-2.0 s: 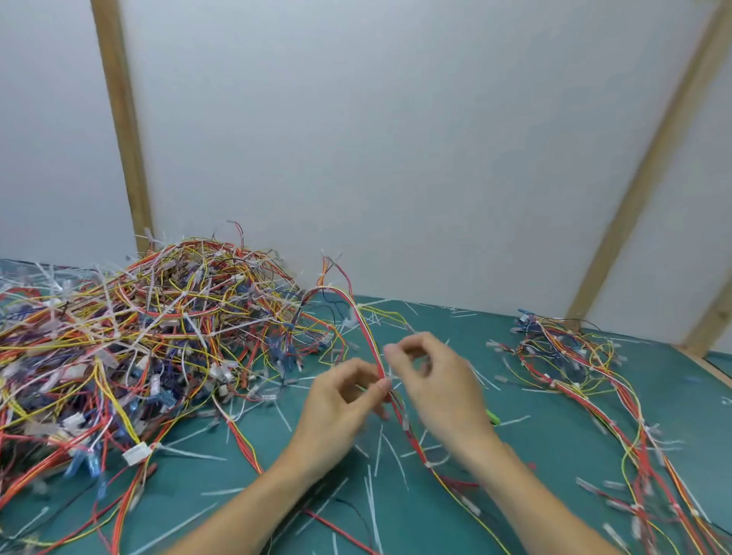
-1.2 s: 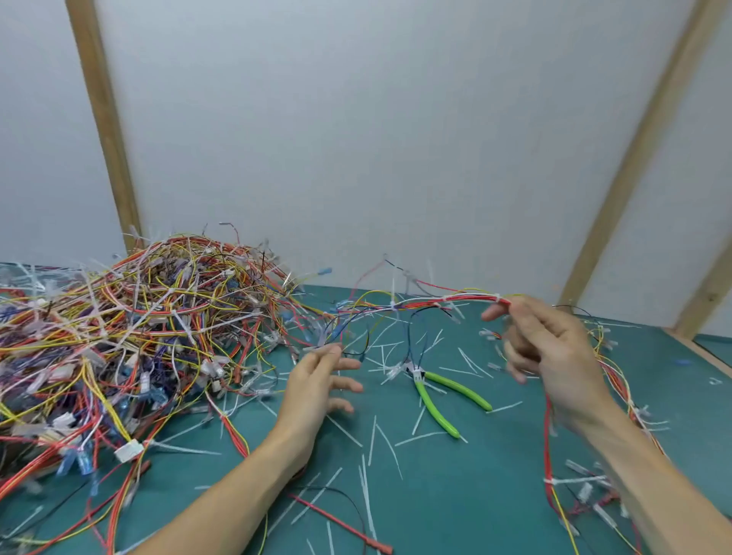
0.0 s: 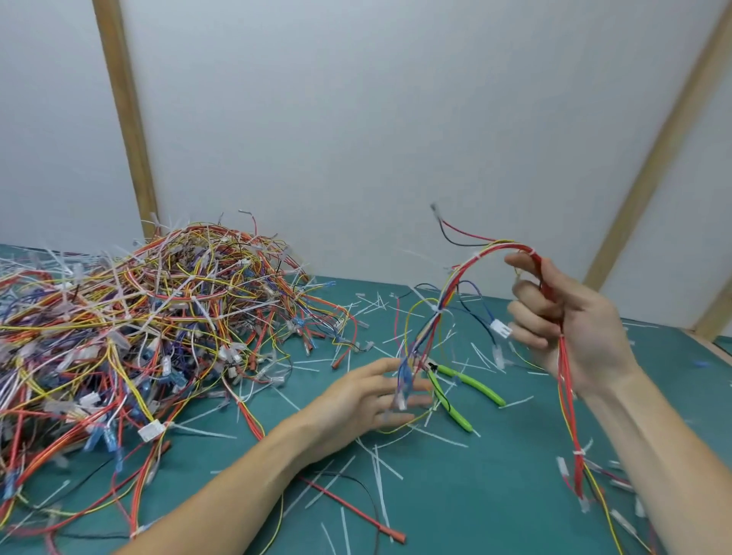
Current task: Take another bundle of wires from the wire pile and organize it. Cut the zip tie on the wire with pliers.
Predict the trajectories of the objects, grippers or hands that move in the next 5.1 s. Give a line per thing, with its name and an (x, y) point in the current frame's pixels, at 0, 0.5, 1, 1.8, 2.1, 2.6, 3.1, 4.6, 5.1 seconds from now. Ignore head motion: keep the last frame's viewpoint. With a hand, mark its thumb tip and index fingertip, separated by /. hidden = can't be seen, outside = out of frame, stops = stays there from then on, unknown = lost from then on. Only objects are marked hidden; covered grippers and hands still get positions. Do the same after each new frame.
red and yellow wire bundle: (534, 255) (470, 352) (460, 357) (392, 332) (468, 345) (432, 339) (417, 345) (398, 356) (441, 360)
green-handled cutting pliers: (453, 387) (453, 387) (454, 372) (419, 335) (410, 361) (471, 324) (468, 323) (426, 364) (407, 386)
left hand: (407, 383)/(422, 369) (348, 329)/(355, 329) (346, 324)/(357, 324) (359, 338)/(370, 340) (379, 357)/(388, 344) (381, 344)/(359, 316) (395, 353)/(399, 349) (391, 358)/(388, 367) (360, 337)/(364, 346)
right hand: (538, 261)/(501, 260) (472, 370)/(480, 388) (439, 386)/(479, 382) (418, 377)/(419, 355) (388, 397)/(403, 392) (427, 354)/(441, 352) (424, 350)/(433, 356) (423, 382)/(410, 363) (418, 382)/(393, 397)

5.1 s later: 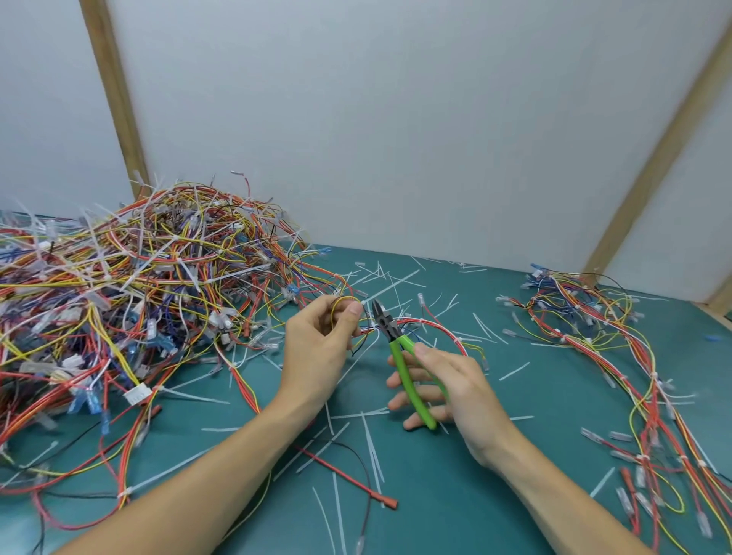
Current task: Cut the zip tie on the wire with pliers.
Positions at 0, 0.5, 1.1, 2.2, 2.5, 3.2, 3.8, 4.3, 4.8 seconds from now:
red and yellow wire bundle: (440, 327) (444, 330) (444, 330) (444, 330) (445, 330) (412, 321) (440, 329) (514, 293) (482, 302)
green-handled cutting pliers: (403, 352) (404, 353) (405, 354) (407, 353) (407, 351) (435, 329) (460, 328) (563, 302) (532, 317)
left hand: (356, 303)/(360, 312) (359, 306)/(363, 314) (358, 304)/(360, 313) (369, 314)/(372, 322) (369, 315)/(372, 324) (361, 312)/(365, 319) (280, 286)/(315, 297) (357, 335)/(367, 310) (387, 326)/(390, 312)
right hand: (415, 350)/(388, 365) (419, 349)/(391, 361) (419, 351)/(393, 364) (412, 355)/(410, 377) (412, 355)/(411, 375) (443, 334)/(427, 347) (449, 344)/(463, 335) (530, 309)/(546, 304) (496, 320)/(510, 311)

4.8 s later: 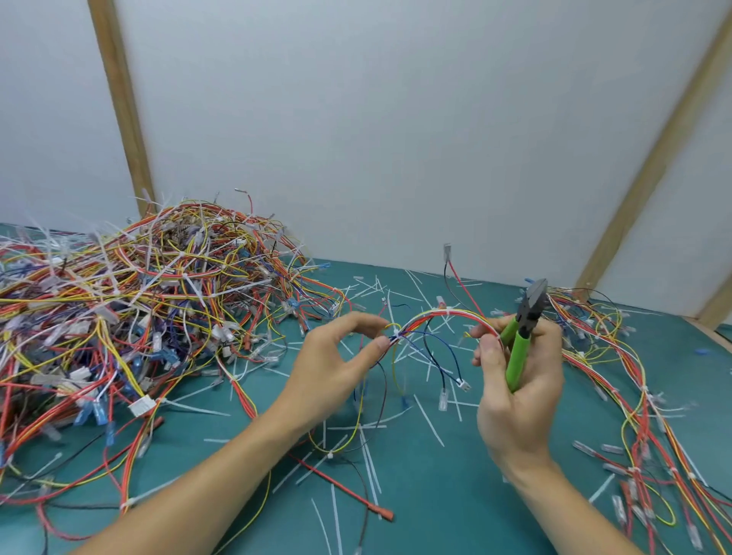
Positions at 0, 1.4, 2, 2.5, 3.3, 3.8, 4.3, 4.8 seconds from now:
red and yellow wire bundle: (475, 317) (416, 381) (448, 345) (422, 351) (469, 360) (480, 372) stops
green-handled cutting pliers: (522, 332) (437, 342) (475, 332) (445, 339) (436, 349) (441, 358) stops
left hand: (385, 340)/(387, 327) (378, 344)/(378, 344) (413, 360)/(413, 363) (398, 344)/(397, 355) (384, 336)/(372, 339) (390, 350)/(379, 351) stops
right hand: (488, 335)/(502, 326) (421, 377)/(423, 361) (454, 340)/(468, 332) (419, 357)/(430, 349) (424, 375)/(432, 339) (431, 374)/(435, 352) stops

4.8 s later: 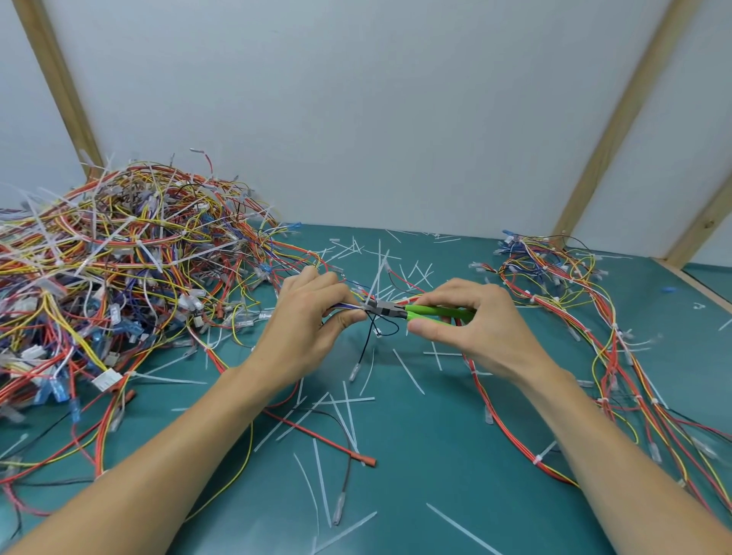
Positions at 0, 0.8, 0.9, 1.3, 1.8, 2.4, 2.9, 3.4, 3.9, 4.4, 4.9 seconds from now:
red and yellow wire bundle: (460, 324) (406, 303) (406, 302) (404, 296) (407, 308) (460, 275) (500, 268) (473, 273) (439, 304) (397, 315) (396, 332)
green-handled cutting pliers: (419, 312) (416, 315) (415, 314) (436, 277) (429, 289) (503, 269) (548, 274) (511, 268) (394, 326) (437, 288) (423, 293)
left hand: (366, 308)/(355, 312) (364, 308)/(358, 315) (363, 309)/(357, 314) (361, 300)/(355, 307) (328, 281)/(365, 292) (305, 270)/(341, 288) (284, 265)/(325, 274) (371, 296)/(384, 320) (362, 290)/(373, 304) (353, 296)/(361, 293) (350, 285)/(372, 299)
right hand: (410, 325)/(412, 309) (406, 328)/(409, 311) (406, 327)/(409, 310) (438, 269)/(424, 290) (408, 310)/(424, 296) (465, 277)/(481, 269) (510, 275)/(532, 275) (472, 277)/(497, 269) (377, 336)/(376, 312) (409, 300)/(428, 280) (400, 310)/(421, 300)

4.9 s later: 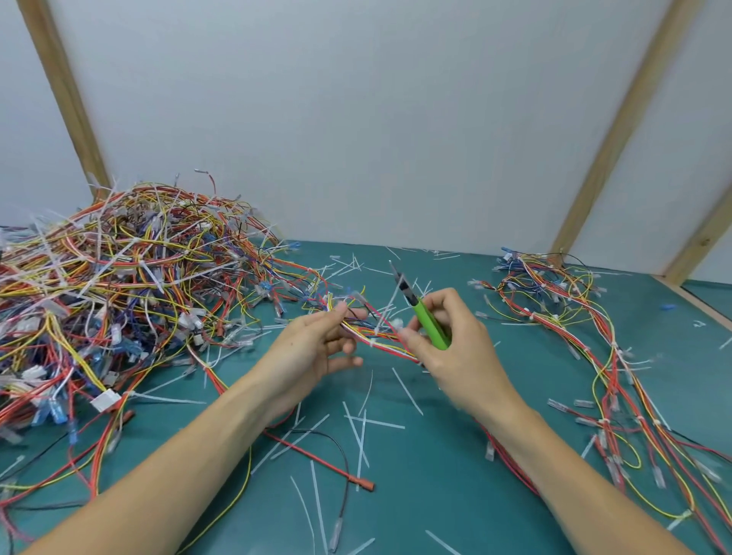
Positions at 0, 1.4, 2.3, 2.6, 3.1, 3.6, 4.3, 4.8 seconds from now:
red and yellow wire bundle: (395, 351) (398, 368) (388, 390) stops
green-handled cutting pliers: (421, 312) (449, 292) (413, 341) (409, 345) (408, 349) stops
left hand: (349, 305)/(371, 317) (352, 318)/(355, 338) (350, 330)/(348, 353) (351, 332)/(348, 357) stops
right hand: (398, 330)/(418, 319) (421, 303)/(445, 293) (402, 355)/(409, 333) (397, 358)/(406, 336) (396, 363)/(408, 344) (397, 363)/(414, 349) stops

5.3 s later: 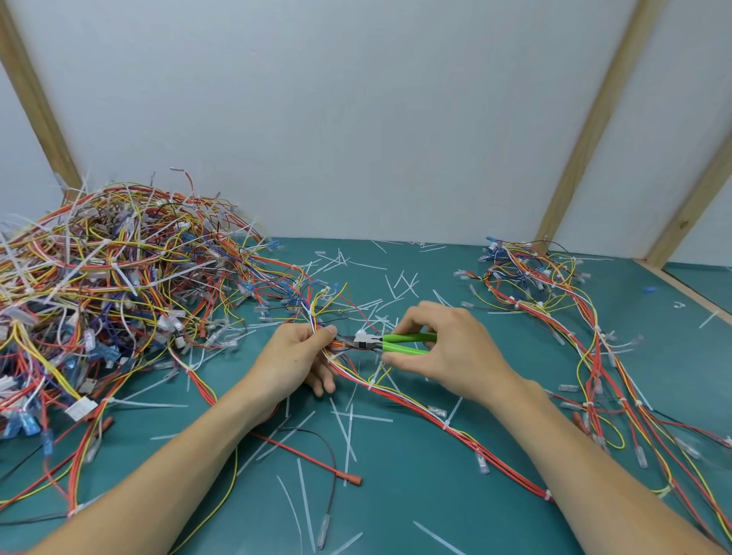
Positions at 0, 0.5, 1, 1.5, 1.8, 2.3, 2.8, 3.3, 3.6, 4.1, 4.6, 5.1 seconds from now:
red and yellow wire bundle: (373, 387) (374, 381) (381, 377) (383, 365) (383, 360) (376, 354) (368, 349) (367, 353) (367, 354) (372, 360) (372, 359) (364, 348)
green-handled cutting pliers: (392, 343) (396, 310) (379, 335) (389, 322) (402, 302) (392, 307) (394, 337) (393, 347) (392, 347) (388, 350) (389, 344) (408, 326)
left hand: (334, 327)/(334, 354) (335, 322)/(336, 347) (344, 319)/(342, 340) (348, 333)/(347, 328) (350, 329)/(362, 323) (346, 323)/(353, 316) (336, 314)/(332, 312) (337, 314)/(335, 309) (340, 316)/(336, 312) (345, 321)/(338, 317) (345, 320)/(339, 318) (332, 314)/(326, 315)
right hand: (382, 354)/(400, 341) (390, 311)/(397, 320) (364, 353)/(376, 337) (371, 351)/(383, 330) (378, 330)/(391, 315) (373, 322)/(378, 318) (387, 316)/(388, 344) (383, 323)/(381, 348) (380, 322)/(381, 349) (373, 329)/(388, 358) (373, 330)/(394, 356) (400, 298)/(399, 330)

